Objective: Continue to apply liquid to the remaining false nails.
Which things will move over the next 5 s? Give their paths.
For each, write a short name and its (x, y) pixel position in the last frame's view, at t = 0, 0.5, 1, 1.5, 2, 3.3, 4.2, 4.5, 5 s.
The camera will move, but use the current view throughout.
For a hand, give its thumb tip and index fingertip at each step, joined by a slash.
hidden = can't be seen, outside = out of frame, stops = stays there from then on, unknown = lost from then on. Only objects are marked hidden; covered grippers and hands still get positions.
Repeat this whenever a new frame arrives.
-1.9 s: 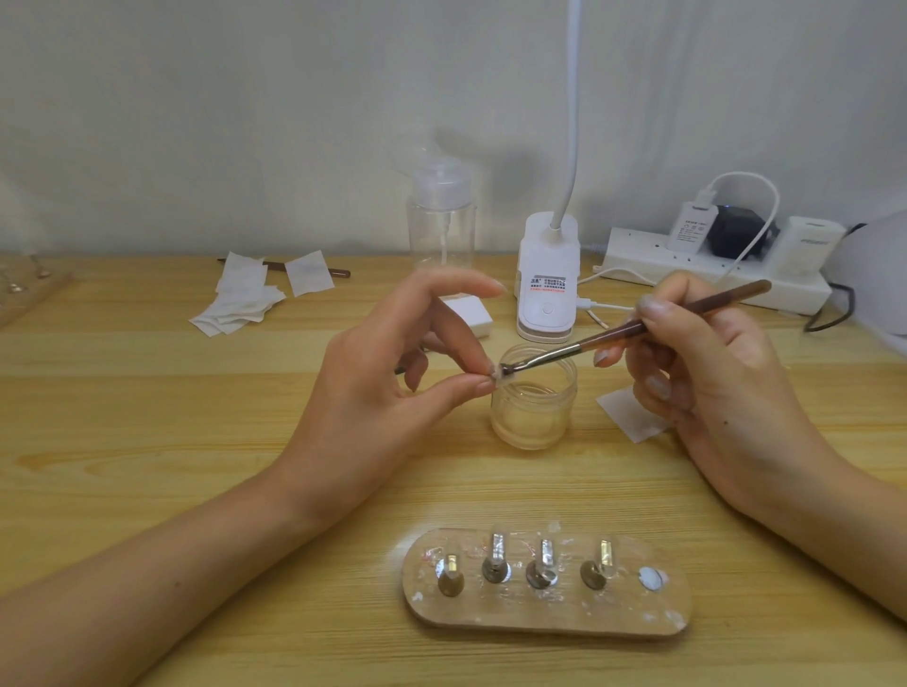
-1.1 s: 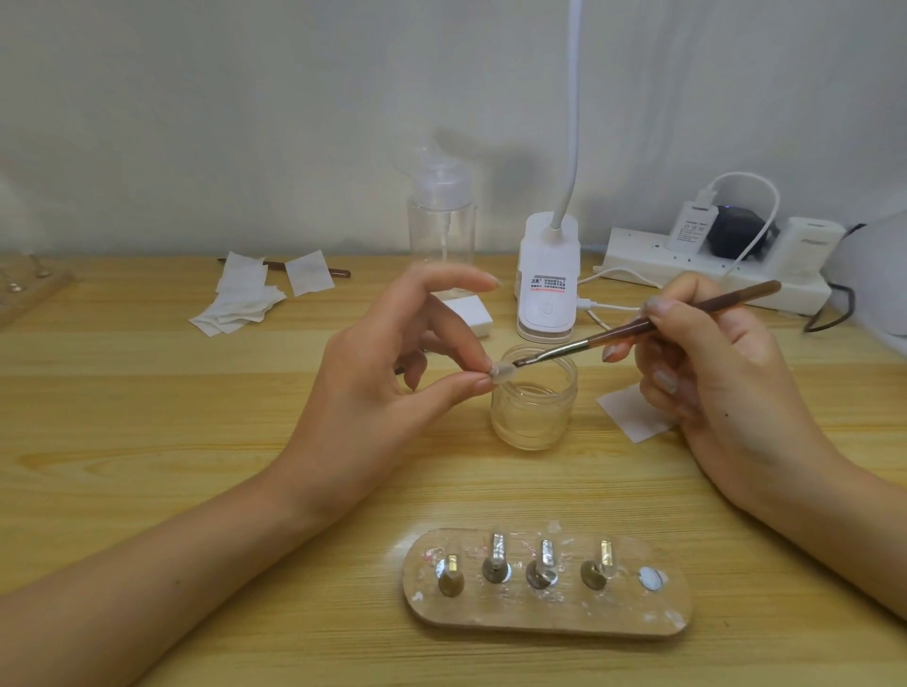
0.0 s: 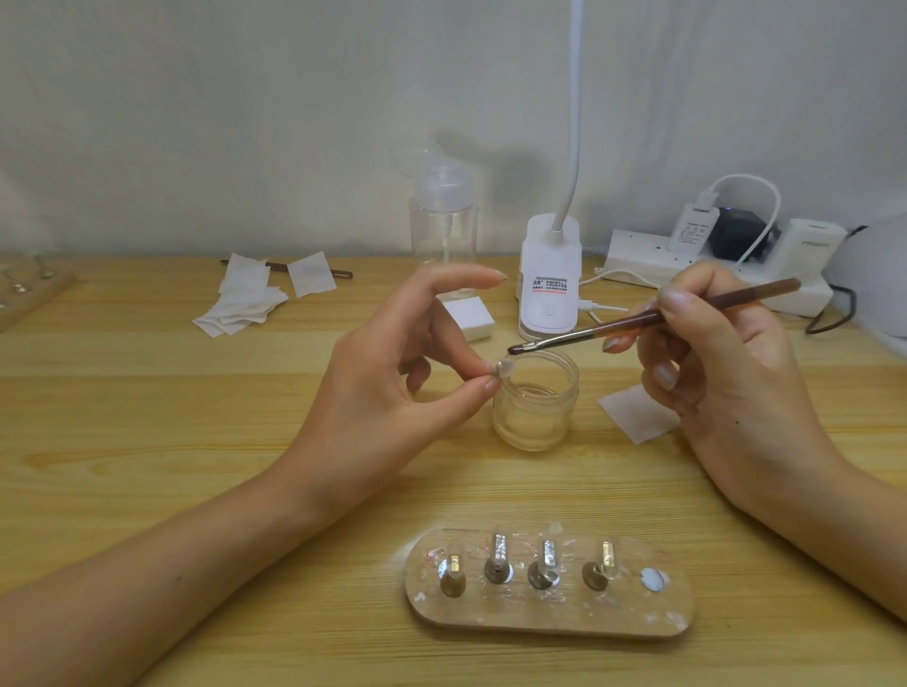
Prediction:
left hand: (501, 371)/(499, 273) (503, 373)/(499, 284) (506, 380)/(499, 287) (515, 386)/(495, 280) (516, 387)/(498, 281) (514, 382)/(498, 284) (505, 375)/(506, 288) stops
right hand: (662, 287)/(682, 320) (646, 296)/(669, 325) (640, 290)/(668, 325) (655, 290)/(676, 319) (654, 298)/(679, 324) (650, 287)/(677, 323) (650, 289)/(675, 324) (648, 289)/(672, 322) (654, 297)/(669, 322)

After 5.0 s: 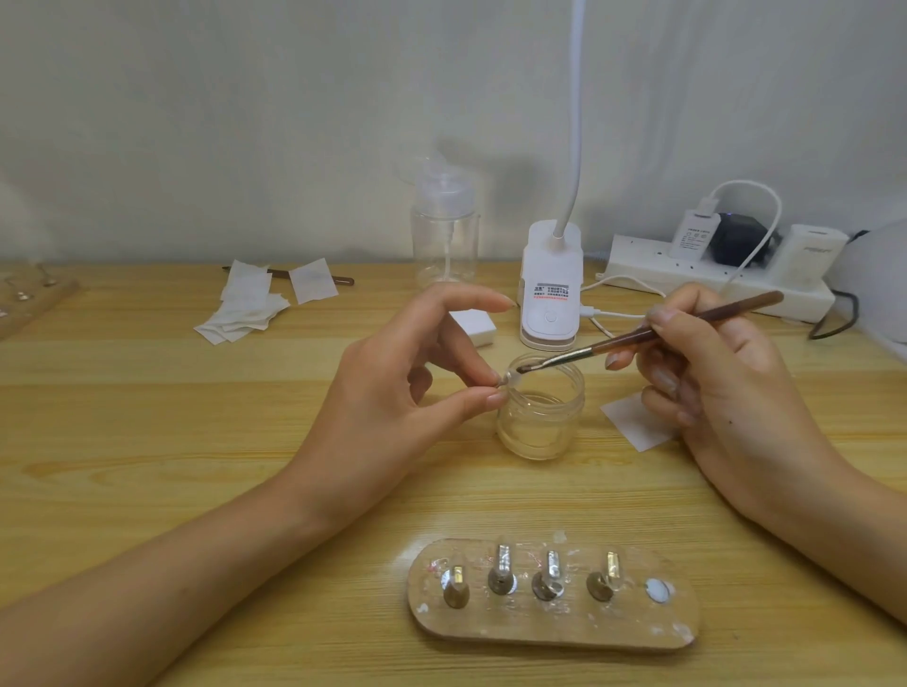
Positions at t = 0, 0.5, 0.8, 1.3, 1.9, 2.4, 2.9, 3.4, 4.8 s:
brown-handled nail brush: (649, 333) (640, 335) (645, 335) (644, 333) (660, 329) (650, 332) (658, 333) (701, 293) (812, 525)
false nail on metal peg: (507, 381) (505, 380) (507, 381) (504, 383) (505, 379) (503, 380) (508, 382) (499, 377) (651, 576)
left hand: (510, 384)/(511, 298) (509, 383)/(509, 299) (512, 387)/(508, 301) (515, 393)/(507, 297) (513, 391)/(505, 295) (512, 388)/(505, 298) (509, 390)/(504, 287) (508, 378)/(494, 283) (717, 602)/(811, 378)
right hand: (656, 304)/(672, 330) (649, 310)/(661, 335) (650, 309)/(668, 333) (647, 295)/(667, 332) (660, 302)/(681, 331) (647, 303)/(669, 333) (656, 307)/(669, 333) (704, 266)/(727, 291) (838, 604)/(751, 509)

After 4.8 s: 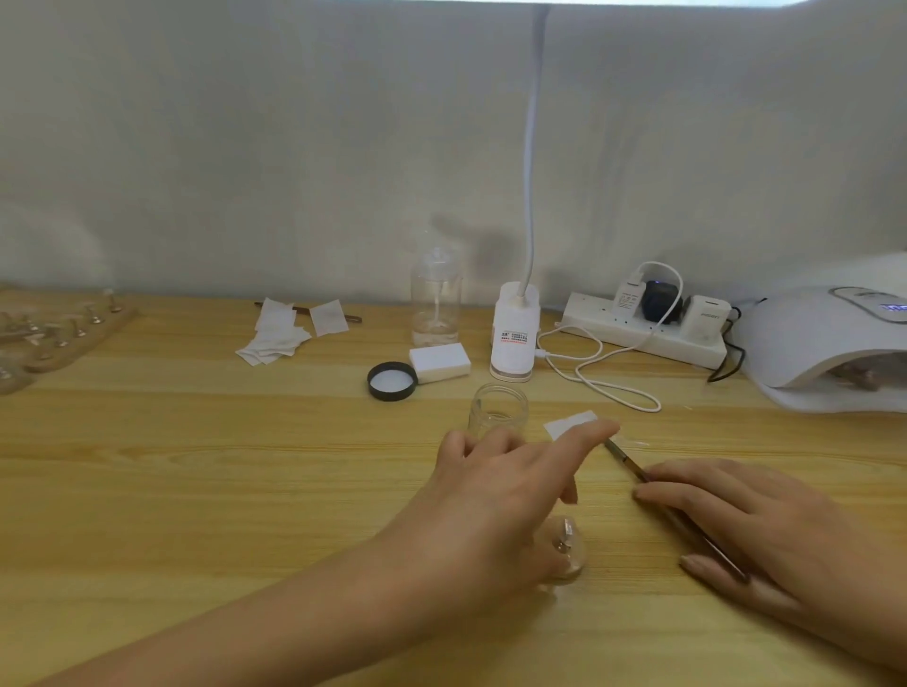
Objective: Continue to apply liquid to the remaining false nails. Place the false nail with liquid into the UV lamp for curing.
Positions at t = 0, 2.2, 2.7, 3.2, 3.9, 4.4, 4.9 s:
brown-handled nail brush: (672, 506) hidden (632, 482) stops
false nail on metal peg: (564, 538) (892, 439) (892, 439) (892, 439) (892, 439) hidden hidden
oval wooden nail stand: (567, 558) (567, 558) (567, 558) (567, 558) (567, 558) (752, 445) outside
oval wooden nail stand: (859, 375) hidden outside outside hidden hidden hidden
left hand: (590, 540)/(635, 401) (777, 463)/(755, 493) (865, 487)/(823, 459) (840, 500)/(763, 503) (849, 495)/(765, 486) (845, 496)/(761, 476) (844, 492)/(759, 477)

